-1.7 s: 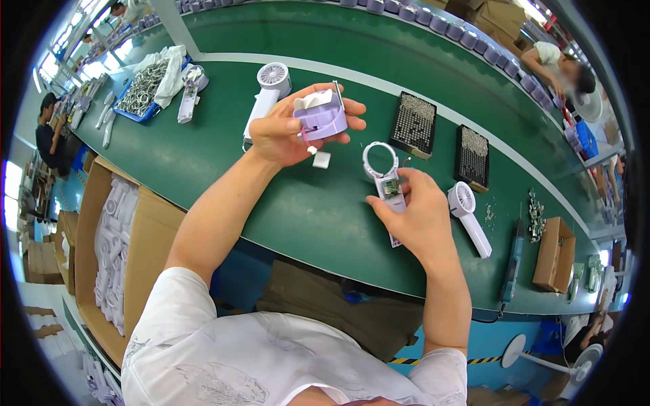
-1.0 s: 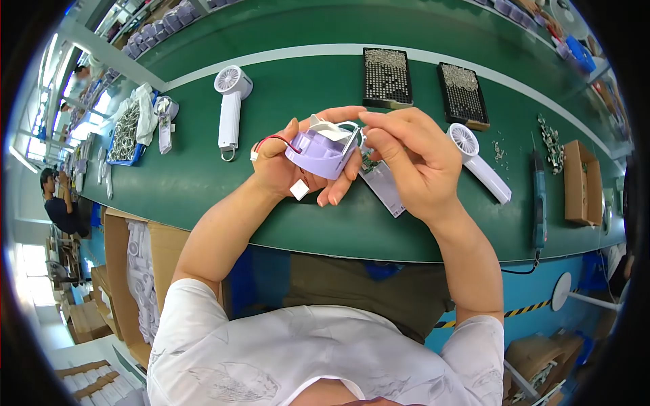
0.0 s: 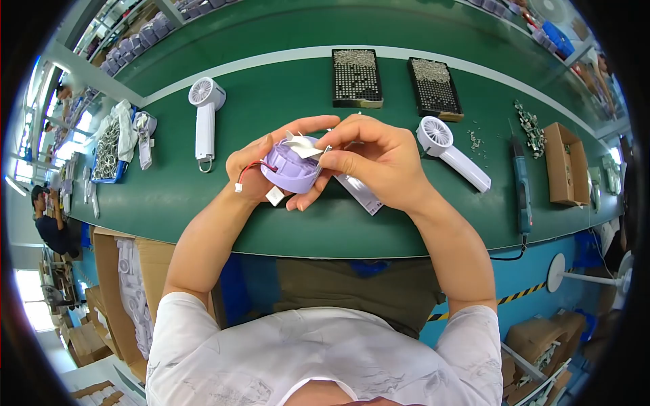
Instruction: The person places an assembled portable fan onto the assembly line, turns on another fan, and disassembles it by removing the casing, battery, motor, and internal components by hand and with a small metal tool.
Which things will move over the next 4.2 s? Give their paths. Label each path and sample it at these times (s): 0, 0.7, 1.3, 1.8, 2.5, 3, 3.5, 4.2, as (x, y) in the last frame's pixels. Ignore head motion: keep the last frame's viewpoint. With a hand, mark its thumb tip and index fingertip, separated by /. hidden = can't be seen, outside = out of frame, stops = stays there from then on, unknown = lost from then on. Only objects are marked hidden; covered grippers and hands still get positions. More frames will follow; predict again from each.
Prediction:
purple fan motor with white blades: (294, 163) (284, 160) (271, 118) (275, 117) (277, 123) stops
fan casing half with round grille: (453, 155) (453, 155) (453, 155) (453, 155) (448, 152) (434, 122) (311, 92) (342, 135)
small silver metal strip: (324, 156) (369, 115) (384, 118) hidden hidden hidden hidden (381, 87)
left hand: (262, 133)/(331, 120) (247, 145)/(321, 108) (269, 150)/(282, 90) (279, 144)/(278, 95) (261, 141)/(249, 80) (330, 86)/(332, 83) (259, 72)/(304, 53) (293, 77)/(342, 69)
right hand: (326, 161)/(322, 144) (385, 101)/(372, 100) (386, 97)/(376, 89) (430, 92)/(431, 81) (457, 173)/(464, 168) (437, 157)/(452, 153) (323, 144)/(328, 138) (401, 79)/(389, 74)

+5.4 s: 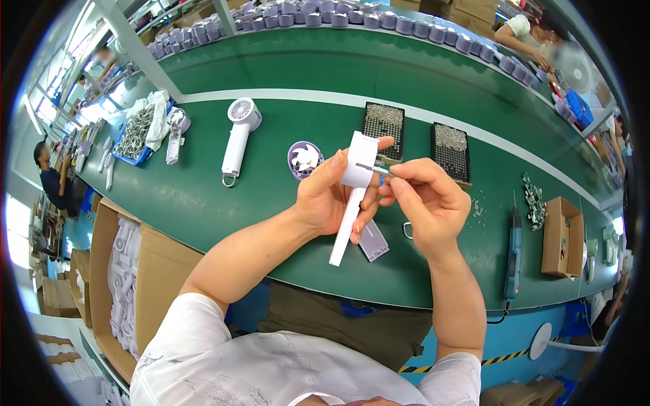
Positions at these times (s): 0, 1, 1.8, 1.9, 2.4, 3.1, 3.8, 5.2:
fan casing half with round grille: (353, 196) (350, 200) (354, 209) (354, 210) (352, 219) (354, 222) (353, 222) (352, 213)
small silver metal strip: (374, 170) (371, 175) (368, 182) (370, 181) (381, 172) (385, 171) (386, 172) (370, 184)
left hand: (330, 138)/(388, 141) (333, 143)/(398, 149) (343, 146)/(408, 169) (345, 147)/(410, 170) (350, 151)/(395, 196) (355, 150)/(381, 228) (354, 150)/(376, 228) (333, 152)/(398, 171)
right hand: (397, 183)/(393, 169) (387, 195)/(388, 180) (377, 198)/(382, 183) (380, 195)/(385, 180) (388, 182)/(395, 166) (395, 177)/(398, 162) (395, 177)/(398, 163) (379, 196)/(386, 186)

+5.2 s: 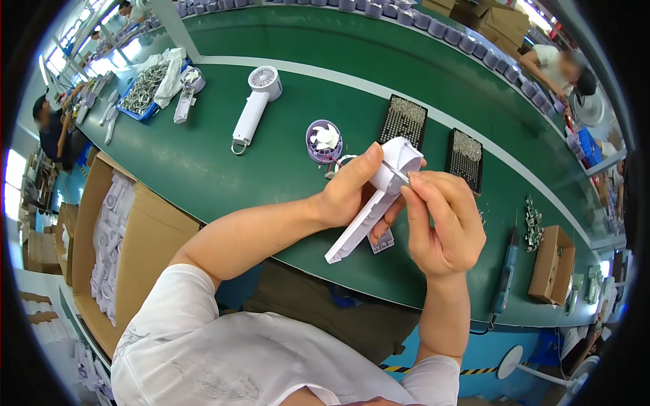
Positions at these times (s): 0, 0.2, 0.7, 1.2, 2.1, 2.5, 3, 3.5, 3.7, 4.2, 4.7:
fan casing half with round grille: (375, 202) (373, 203) (369, 213) (366, 213) (365, 215) (373, 215) (371, 214) (371, 211) (371, 210) (371, 211) (381, 206)
small silver metal strip: (399, 176) (394, 179) (387, 188) (385, 190) (385, 195) (400, 193) (411, 170) (410, 169) (410, 168) (408, 171) (405, 177)
left hand: (366, 135)/(423, 168) (369, 137)/(425, 172) (375, 145)/(432, 180) (374, 142)/(433, 187) (363, 141)/(425, 186) (381, 147)/(430, 194) (384, 139)/(405, 211) (386, 140)/(405, 210) (386, 142)/(406, 209) (384, 143)/(409, 206) (375, 142)/(425, 173)
right hand: (404, 189)/(417, 180) (401, 195)/(414, 184) (391, 215)/(403, 195) (387, 233)/(397, 205) (375, 232)/(398, 211) (393, 209)/(416, 191) (417, 180)/(423, 166) (416, 177)/(422, 164) (417, 176)/(422, 161) (419, 179)/(418, 164) (403, 183)/(414, 170)

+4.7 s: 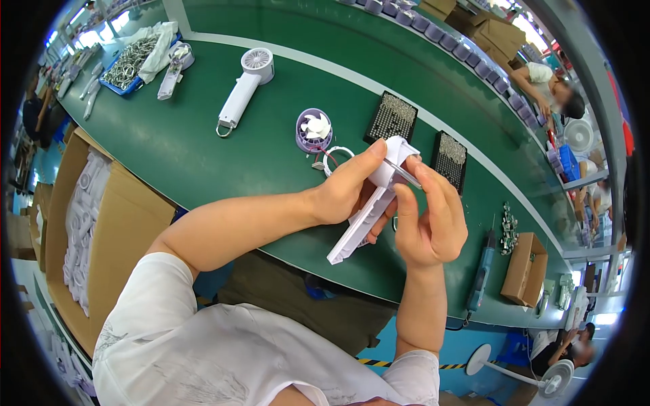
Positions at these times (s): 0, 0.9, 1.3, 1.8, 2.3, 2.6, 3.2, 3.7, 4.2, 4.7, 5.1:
fan casing half with round grille: (374, 201) (368, 197) (368, 197) (370, 195) (370, 197) (371, 197) (365, 205) stops
small silver metal strip: (404, 175) (395, 177) (391, 178) (387, 184) (384, 187) (388, 185) (416, 161) (416, 165) (416, 164) (415, 165) (403, 177)
left hand: (375, 137)/(418, 172) (371, 130)/(418, 170) (372, 132)/(417, 170) (372, 137)/(416, 169) (371, 144)/(412, 171) (373, 146)/(413, 170) (374, 130)/(410, 194) (381, 134)/(388, 218) (378, 135)/(398, 210) (376, 134)/(401, 212) (370, 132)/(413, 200)
right hand: (400, 180)/(415, 169) (394, 191)/(413, 181) (390, 195)/(409, 184) (384, 201)/(405, 189) (380, 207)/(400, 192) (383, 203)/(405, 186) (425, 179)/(429, 160) (421, 174)/(429, 166) (428, 174)/(432, 165) (425, 175)/(429, 166) (417, 187)/(429, 175)

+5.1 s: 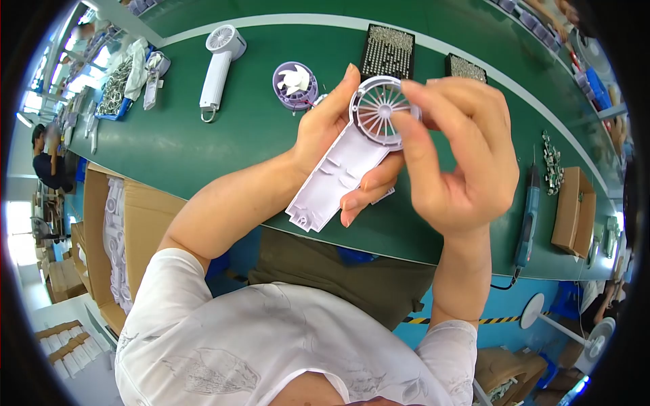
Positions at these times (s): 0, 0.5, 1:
small silver metal strip: (377, 103) (345, 134) (351, 135)
left hand: (340, 65)/(412, 134) (320, 78)/(406, 130) (319, 83)/(408, 134)
right hand: (410, 114)/(417, 93) (358, 191)/(370, 170) (360, 193)/(368, 159)

